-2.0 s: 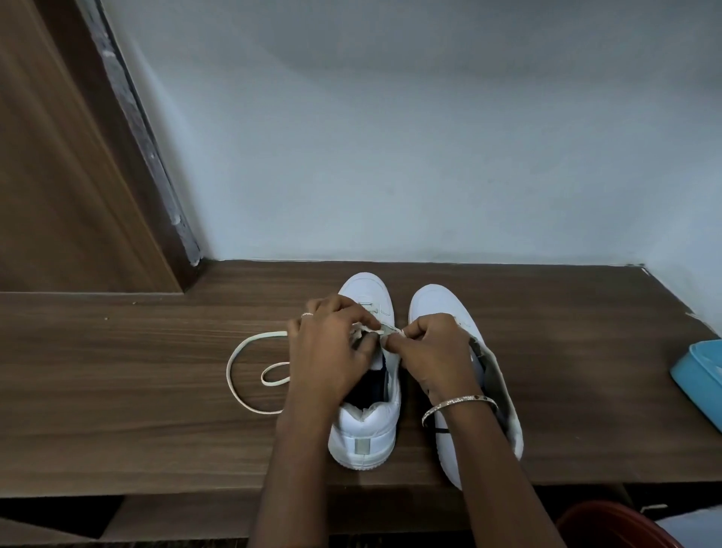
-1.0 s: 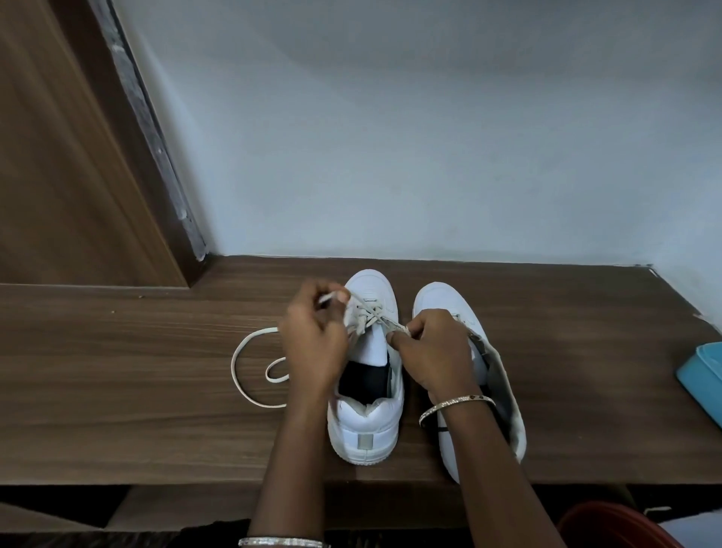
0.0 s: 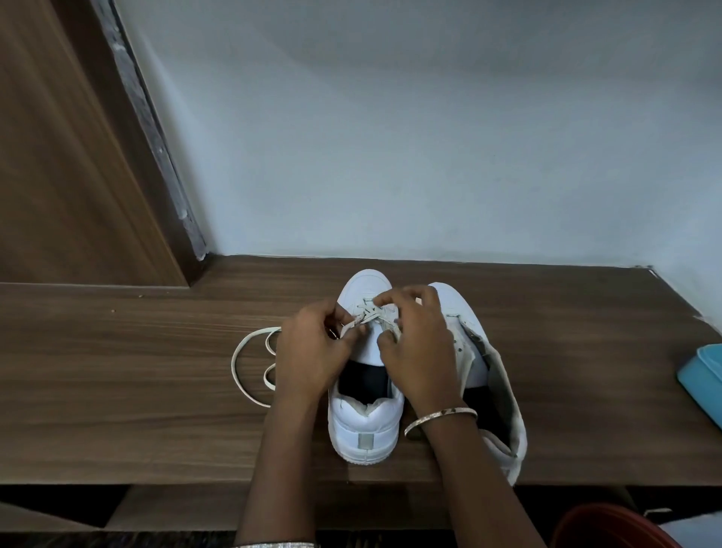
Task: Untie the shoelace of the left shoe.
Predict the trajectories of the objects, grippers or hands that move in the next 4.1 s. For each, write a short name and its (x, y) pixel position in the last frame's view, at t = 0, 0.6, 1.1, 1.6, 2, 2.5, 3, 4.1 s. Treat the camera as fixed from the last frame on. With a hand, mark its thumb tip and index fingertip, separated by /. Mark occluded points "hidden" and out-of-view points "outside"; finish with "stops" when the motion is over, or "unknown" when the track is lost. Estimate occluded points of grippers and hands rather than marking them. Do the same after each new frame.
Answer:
white shoelace: (368, 315) (372, 311) (406, 309) (363, 315) (373, 308) (384, 316) (354, 315) (371, 314)
left hand: (363, 325)/(350, 329) (352, 318)/(346, 321) (348, 320)/(344, 323) (346, 326)/(344, 325) (344, 325)/(341, 325) (345, 325)/(344, 323) (336, 327)/(334, 317) (358, 319)/(357, 305)
right hand: (388, 332)/(374, 302) (394, 303)/(394, 307) (465, 280)/(466, 281) (366, 321)/(359, 310) (396, 299)/(397, 307) (361, 316)/(366, 308) (356, 325)/(361, 332) (385, 315)/(376, 298)

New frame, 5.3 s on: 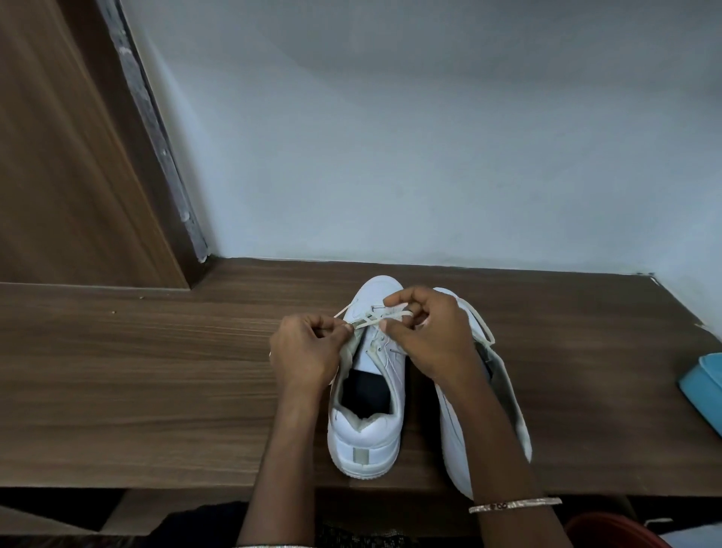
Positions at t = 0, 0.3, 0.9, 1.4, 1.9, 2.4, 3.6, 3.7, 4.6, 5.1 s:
white shoelace: (386, 316) (398, 319) (374, 329) (407, 327) (366, 326) (410, 326) (417, 327) (413, 330) (403, 326) (400, 324)
left hand: (348, 320)/(347, 328) (353, 323)/(351, 329) (361, 324)/(360, 328) (357, 324)/(357, 326) (354, 326)/(356, 329) (355, 326)/(354, 329) (360, 323)/(357, 318) (366, 328)/(374, 315) (378, 320)/(377, 317) (379, 317)/(372, 315)
right hand: (380, 320)/(385, 306) (443, 284)/(439, 294) (363, 324)/(363, 318) (482, 291)/(477, 298) (366, 321)/(371, 321) (467, 301)/(463, 304) (465, 303)/(464, 291) (420, 301)/(426, 303) (409, 343)/(423, 353) (394, 345)/(413, 354)

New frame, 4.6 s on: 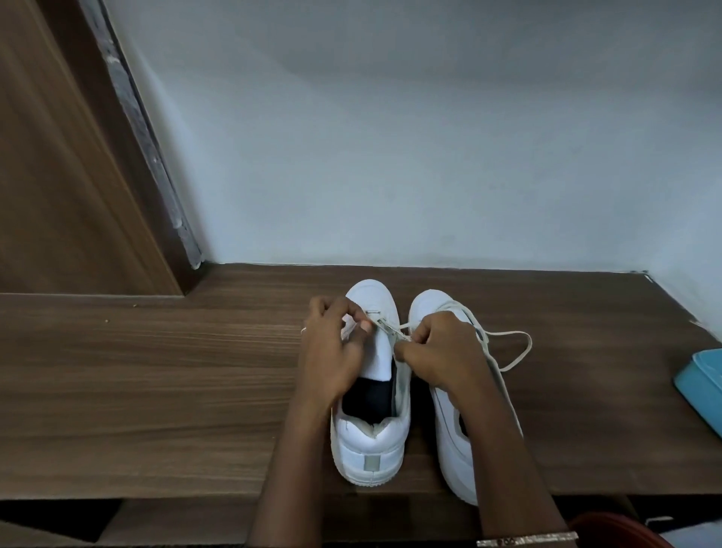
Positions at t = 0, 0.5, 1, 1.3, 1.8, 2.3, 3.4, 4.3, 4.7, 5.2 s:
white shoelace: (395, 329) (392, 327) (355, 322) (362, 327) (362, 318) (369, 325) (366, 325) (291, 333) (365, 322) (347, 319)
left hand: (370, 323)/(369, 320) (370, 321)/(364, 318) (277, 295)/(279, 290) (299, 286)/(304, 280) (307, 291)/(318, 292) (355, 312)/(354, 311) (368, 341)/(353, 331) (367, 330)/(368, 321) (352, 317)/(353, 323) (282, 285)/(297, 295)
right hand: (402, 346)/(417, 355) (386, 348)/(406, 357) (396, 354)/(410, 362) (396, 352)/(408, 358) (396, 354)/(412, 360) (393, 354)/(406, 356) (384, 342)/(389, 327) (383, 344)/(394, 340) (390, 340)/(398, 339) (397, 342)/(400, 339)

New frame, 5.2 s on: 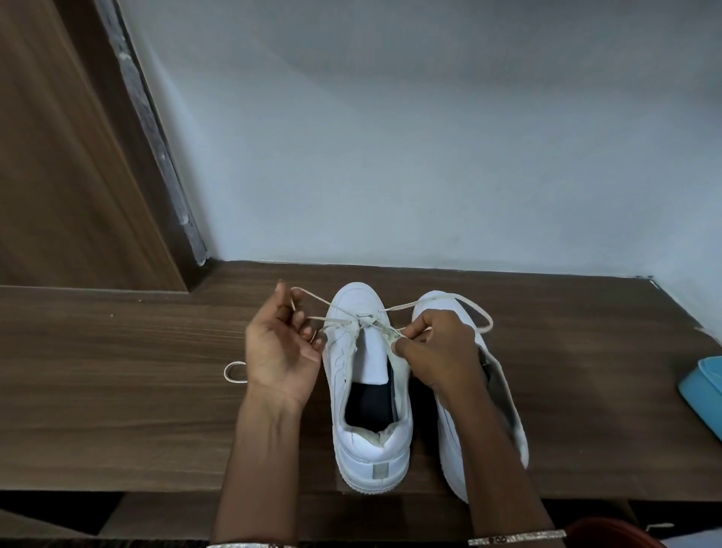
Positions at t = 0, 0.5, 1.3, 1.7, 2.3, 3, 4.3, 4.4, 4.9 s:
white shoelace: (352, 319) (315, 328) (279, 346) (313, 334) (268, 357) (255, 364) (388, 321) (395, 322) (344, 330)
left hand: (288, 283)/(302, 294) (236, 334)/(219, 342) (352, 308)/(353, 307) (253, 316)/(232, 300) (372, 323)/(367, 321) (367, 314)/(344, 319) (336, 331)/(335, 340) (337, 331)/(337, 340) (342, 333)/(340, 342)
right hand: (401, 342)/(404, 339) (402, 343)/(402, 340) (401, 344)/(402, 341) (401, 343)/(401, 339) (398, 343)/(400, 339) (393, 337)/(399, 336) (446, 284)/(453, 291) (444, 289)/(453, 288) (358, 325)/(356, 328)

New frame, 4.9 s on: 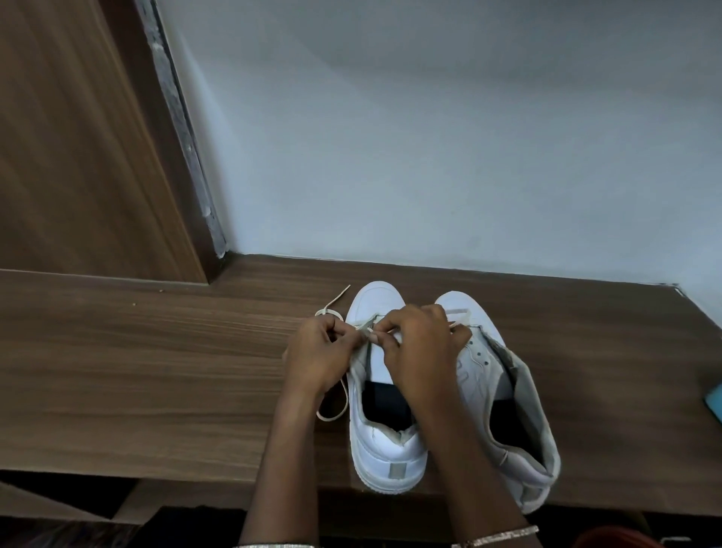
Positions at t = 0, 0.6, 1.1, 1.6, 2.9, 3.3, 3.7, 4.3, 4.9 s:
white shoelace: (365, 328) (384, 323) (410, 316) (462, 324) (392, 321) (334, 320) (353, 323) (327, 338) (329, 318)
left hand: (364, 331)/(362, 339) (365, 331)/(361, 341) (363, 335)/(361, 340) (364, 335)/(360, 340) (365, 317)/(365, 321) (292, 298)/(300, 299) (368, 324)/(360, 323) (287, 293)/(291, 307) (302, 295)/(314, 309)
right hand: (379, 323)/(377, 326) (397, 308)/(397, 296) (469, 287)/(470, 292) (377, 333)/(379, 320) (406, 331)/(406, 326) (423, 331)/(420, 329) stops

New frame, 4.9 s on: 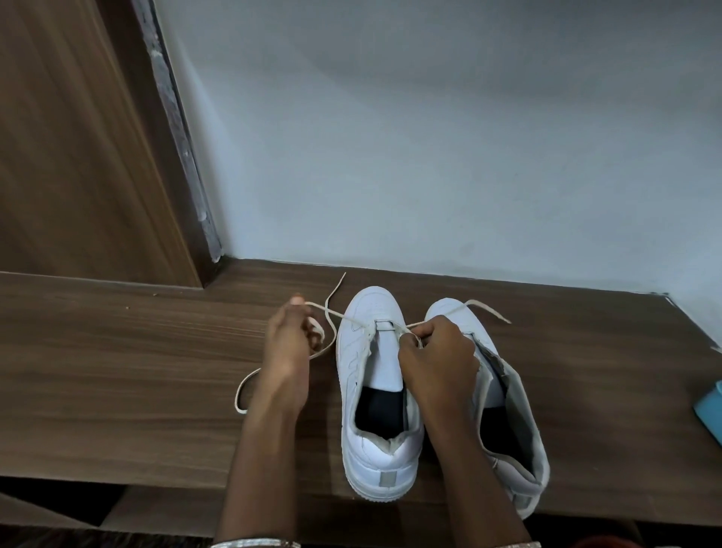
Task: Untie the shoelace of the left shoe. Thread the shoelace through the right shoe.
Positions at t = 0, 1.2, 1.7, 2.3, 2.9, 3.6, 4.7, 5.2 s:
white shoelace: (323, 323) (309, 350) (270, 362) (319, 346) (322, 308) (446, 340) outside hidden
white sneaker: (379, 393) (378, 394) (379, 394) (379, 394) (380, 393) (357, 374) stops
left hand: (296, 301)/(308, 314) (276, 300)/(271, 329) (353, 330)/(344, 342) (308, 316)/(305, 334) (322, 309)/(328, 336) (418, 291)/(446, 310) outside outside
right hand: (418, 335)/(415, 335) (418, 335)/(414, 335) (418, 334)/(415, 334) (416, 335)/(413, 333) (383, 315)/(397, 308) (475, 326)/(468, 380) outside outside

